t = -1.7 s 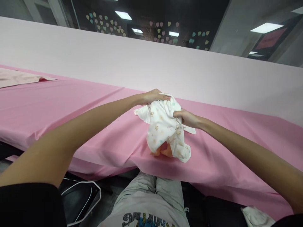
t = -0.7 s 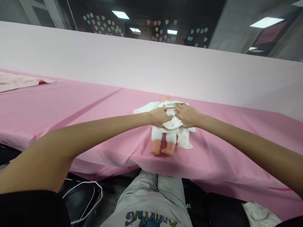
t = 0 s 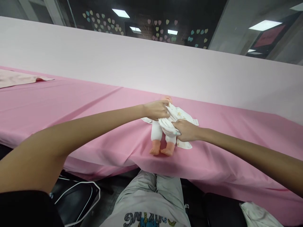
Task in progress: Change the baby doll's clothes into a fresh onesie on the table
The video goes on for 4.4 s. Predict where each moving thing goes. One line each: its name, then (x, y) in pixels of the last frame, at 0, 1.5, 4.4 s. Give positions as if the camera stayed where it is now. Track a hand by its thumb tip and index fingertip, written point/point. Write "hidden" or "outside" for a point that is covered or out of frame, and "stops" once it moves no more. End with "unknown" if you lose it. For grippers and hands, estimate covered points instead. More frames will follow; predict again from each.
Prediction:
white printed baby pants: (174, 124) (182, 125) (163, 130)
left hand: (162, 117)/(164, 120) (157, 127)/(164, 123) (153, 113)/(154, 113)
right hand: (179, 135)/(176, 133) (186, 112)/(194, 117) (164, 111)/(167, 115)

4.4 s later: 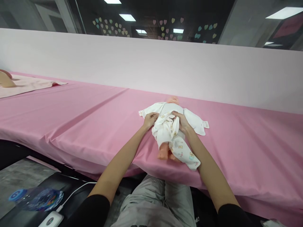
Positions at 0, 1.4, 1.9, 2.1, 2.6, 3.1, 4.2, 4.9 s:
left hand: (159, 114)/(160, 115) (178, 121)/(176, 118) (171, 113)/(170, 114) (171, 119)/(173, 118) (170, 121)/(174, 118) (166, 119)/(170, 117) (169, 123)/(172, 122) (170, 123)/(173, 123)
right hand: (171, 112)/(174, 117) (175, 115)/(175, 113) (174, 116)/(174, 118) (176, 115)/(175, 117) (172, 121)/(171, 116) (170, 124)/(169, 114) (173, 118)/(172, 116) (175, 117)/(174, 111)

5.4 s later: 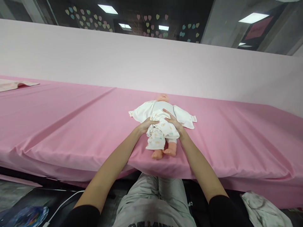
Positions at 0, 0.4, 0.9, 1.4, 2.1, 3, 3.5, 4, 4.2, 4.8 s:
right hand: (164, 119)/(163, 109) (164, 114)/(161, 111) (162, 120)/(160, 112) (160, 122)/(158, 118) (164, 122)/(161, 114) (162, 124)/(159, 115) (165, 123)/(162, 114) (165, 120)/(162, 114) (166, 124)/(163, 114) (165, 122)/(161, 116)

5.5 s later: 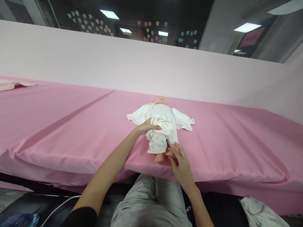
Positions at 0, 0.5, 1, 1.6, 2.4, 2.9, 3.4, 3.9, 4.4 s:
white printed baby pants: (160, 132) (163, 139) (164, 133) (164, 134) (165, 138) (165, 139) (166, 137) (165, 138) (164, 139)
left hand: (162, 130)/(164, 122) (161, 136)/(164, 138) (158, 129)/(165, 123) (164, 132)/(162, 131) (166, 135)/(169, 131) (161, 139)/(170, 125) (168, 128)/(172, 120) (171, 131)/(174, 129) (168, 132)/(171, 129)
right hand: (172, 157)/(169, 149) (174, 125)/(173, 114) (161, 136)/(168, 119) (168, 136)/(170, 125) (176, 138)/(174, 131) (176, 136)/(178, 128) (177, 135)/(177, 123) (179, 135)/(175, 127) (180, 140)/(172, 133)

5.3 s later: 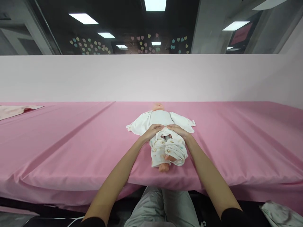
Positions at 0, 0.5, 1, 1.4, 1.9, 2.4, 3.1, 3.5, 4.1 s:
left hand: (165, 129)/(166, 129) (164, 130)/(164, 128) (164, 127)/(165, 126) (165, 133)/(159, 135) (163, 129)/(162, 128) (156, 132)/(158, 129) (155, 132)/(149, 135) (154, 126)/(148, 128) (151, 123)/(148, 128)
right hand: (166, 127)/(167, 131) (167, 133)/(169, 135) (171, 131)/(169, 129) (169, 132)/(170, 130) (165, 133)/(172, 132) (168, 128)/(175, 130) (169, 128)/(176, 131) (172, 126)/(178, 129) (172, 122)/(173, 126)

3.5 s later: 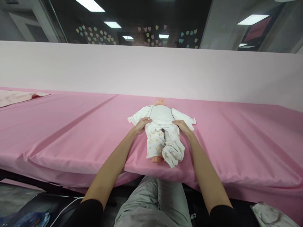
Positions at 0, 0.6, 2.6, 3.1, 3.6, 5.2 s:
white printed baby pants: (164, 141) (164, 138) (162, 142) (166, 142) (166, 143) (168, 136)
left hand: (153, 120)/(148, 123) (151, 117)/(148, 122) (152, 116)/(156, 117) (154, 116)/(152, 121) (153, 119)/(151, 122) (154, 111)/(154, 114)
right hand: (172, 122)/(177, 126) (172, 118)/(173, 122) (172, 116)/(171, 121) (175, 115)/(174, 119) (176, 118)/(179, 122) (175, 114)/(175, 118)

